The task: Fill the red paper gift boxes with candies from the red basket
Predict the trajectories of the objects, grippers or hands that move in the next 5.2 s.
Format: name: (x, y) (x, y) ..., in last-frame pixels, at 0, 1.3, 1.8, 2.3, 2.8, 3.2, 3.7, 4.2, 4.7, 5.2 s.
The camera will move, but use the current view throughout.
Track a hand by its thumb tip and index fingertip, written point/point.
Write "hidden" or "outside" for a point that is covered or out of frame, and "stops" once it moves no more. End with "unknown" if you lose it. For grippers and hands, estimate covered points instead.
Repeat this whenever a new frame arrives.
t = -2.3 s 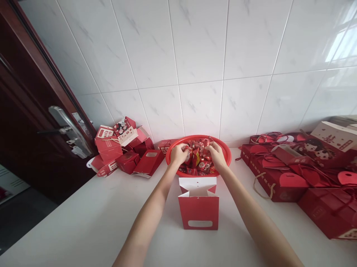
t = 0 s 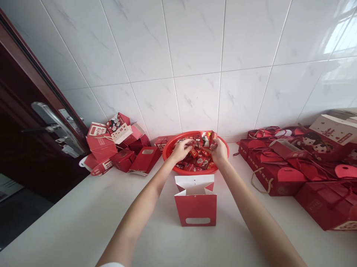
red paper gift box with window: (196, 206) (196, 206) (196, 206) (196, 206) (199, 204) (200, 201) stops
handful of red-wrapped candies: (207, 141) (202, 144) (199, 143) (216, 138) (201, 161) (199, 172) (198, 172) (197, 169) (200, 181) hidden
left hand: (191, 147)/(195, 140) (189, 140)/(191, 136) (188, 139)/(190, 136) (190, 183)/(194, 187) (198, 194)/(198, 174) (198, 194)/(197, 175) (197, 193)/(197, 169) (197, 191)/(199, 169) stops
right hand: (212, 138)/(215, 142) (194, 147)/(202, 143) (195, 146)/(200, 143) (214, 146)/(214, 136) (204, 170)/(210, 165) (207, 178)/(211, 177) (207, 176)/(207, 179) (204, 170)/(195, 172) (203, 184)/(196, 190) (203, 178)/(198, 181)

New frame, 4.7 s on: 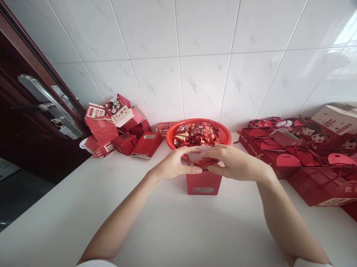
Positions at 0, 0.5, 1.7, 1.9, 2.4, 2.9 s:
red paper gift box with window: (203, 180) (204, 179) (203, 173) (203, 174) (206, 175) (207, 170)
handful of red-wrapped candies: (206, 162) hidden (204, 187) (205, 187) (209, 188) (210, 183)
left hand: (204, 171)/(205, 151) (203, 170)/(205, 152) (193, 151)/(193, 140) (192, 152)/(195, 147) (193, 156)/(198, 155) (195, 149)/(194, 152)
right hand: (209, 165)/(202, 169) (210, 159)/(204, 162) (211, 155)/(207, 147) (212, 155)/(205, 147) (210, 150)/(210, 153) (214, 146)/(212, 148)

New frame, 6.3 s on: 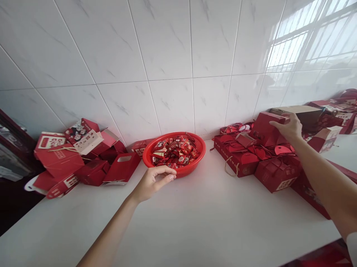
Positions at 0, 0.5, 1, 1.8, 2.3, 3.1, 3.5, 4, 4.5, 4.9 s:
red paper gift box with window: (122, 168) (122, 168) (122, 168) (121, 166) (168, 216) (179, 201) stops
left hand: (174, 176)/(177, 176) (175, 177)/(177, 176) (119, 173)/(122, 172) (105, 167)/(101, 161) (163, 176)/(165, 177) (177, 175)/(181, 178) (164, 156)/(172, 156) (184, 168)/(182, 160) (176, 150)/(173, 151) (177, 153)/(172, 154)
right hand: (269, 122)/(278, 117) (270, 111)/(279, 107) (194, 191)/(191, 195) (191, 199)/(190, 203) (180, 208)/(174, 194) (194, 161)/(190, 163) (187, 149)/(185, 148) (187, 151)/(185, 152) (185, 147)/(183, 146) (188, 167)/(184, 164)

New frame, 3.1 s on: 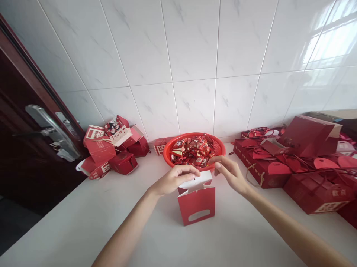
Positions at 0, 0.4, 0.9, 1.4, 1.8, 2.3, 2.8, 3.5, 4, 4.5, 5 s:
left hand: (197, 175)/(200, 178) (186, 154)/(192, 155) (201, 169)/(199, 160) (194, 150)/(191, 151) (195, 153)/(190, 153) (195, 152)/(194, 150) (196, 141)/(197, 145) (196, 150)/(201, 144) (196, 165)/(199, 163) (195, 143)/(196, 141) (196, 145)/(196, 151)
right hand: (215, 163)/(210, 165) (205, 150)/(204, 149) (206, 152)/(203, 153) (204, 148)/(202, 147) (205, 168)/(202, 165) (205, 156)/(200, 158) (207, 147)/(205, 147) (196, 144)/(197, 145) (202, 140)/(207, 142) (198, 145)/(201, 143) (203, 139)/(206, 140)

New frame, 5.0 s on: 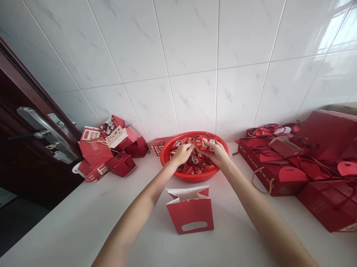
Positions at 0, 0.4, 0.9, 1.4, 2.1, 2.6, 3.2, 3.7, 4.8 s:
red paper gift box with window: (190, 212) (190, 212) (190, 212) (190, 212) (190, 212) (190, 212) (190, 212) (190, 212) (194, 201)
handful of red-wrapped candies: (208, 145) (210, 144) (210, 145) (209, 146) (199, 146) (200, 153) (202, 158) (207, 152) (214, 153)
left hand: (195, 146)/(195, 152) (187, 174)/(194, 171) (195, 153)/(192, 151) (192, 148)/(191, 147) (186, 146)/(183, 133) (181, 152)/(181, 141) (170, 151)/(170, 147) (175, 157)/(172, 156) (187, 183)/(190, 180)
right hand: (202, 140)/(206, 140) (206, 138)/(210, 139) (206, 139)/(210, 139) (204, 139)/(207, 139) (195, 147)/(195, 146) (190, 153)/(189, 148) (191, 156)/(193, 152) (198, 152)/(197, 147) (203, 156)/(203, 152)

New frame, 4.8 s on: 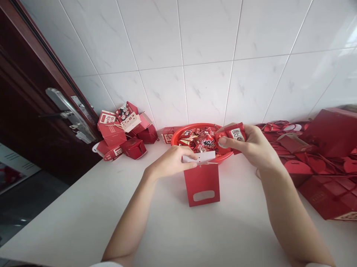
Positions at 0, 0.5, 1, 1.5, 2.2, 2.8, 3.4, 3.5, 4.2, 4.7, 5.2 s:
red paper gift box with window: (202, 181) (201, 178) (202, 178) (201, 180) (202, 180) (202, 178) (200, 175) (200, 172) (201, 162) (203, 165) (204, 164)
handful of red-wrapped candies: (227, 138) (208, 150) (209, 152) (198, 157) (202, 158) (206, 159) (202, 187) (200, 185) (200, 176) (203, 178) (206, 178)
left hand: (198, 165)/(200, 163) (200, 171)/(198, 159) (199, 171)/(201, 153) (199, 171)/(200, 159) (200, 170)/(202, 156) (199, 170)/(202, 154) (197, 158)/(201, 154) (196, 153)/(200, 152) (194, 141)/(190, 130) (197, 144)/(189, 142) (190, 138)/(191, 135)
right hand: (218, 139)/(217, 137) (206, 153)/(207, 155) (205, 152)/(202, 150) (197, 159)/(194, 164) (197, 158)/(196, 162) (198, 145)/(200, 151) (206, 149)/(205, 136) (206, 157)/(202, 138) (213, 138)/(206, 141) (211, 136)/(210, 146) (214, 137)/(209, 142)

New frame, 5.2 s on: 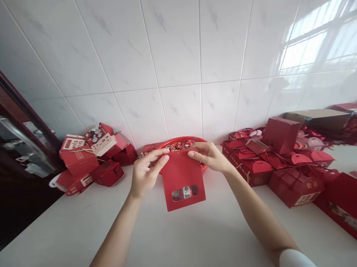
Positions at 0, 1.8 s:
red paper gift box with window: (182, 179) (293, 128)

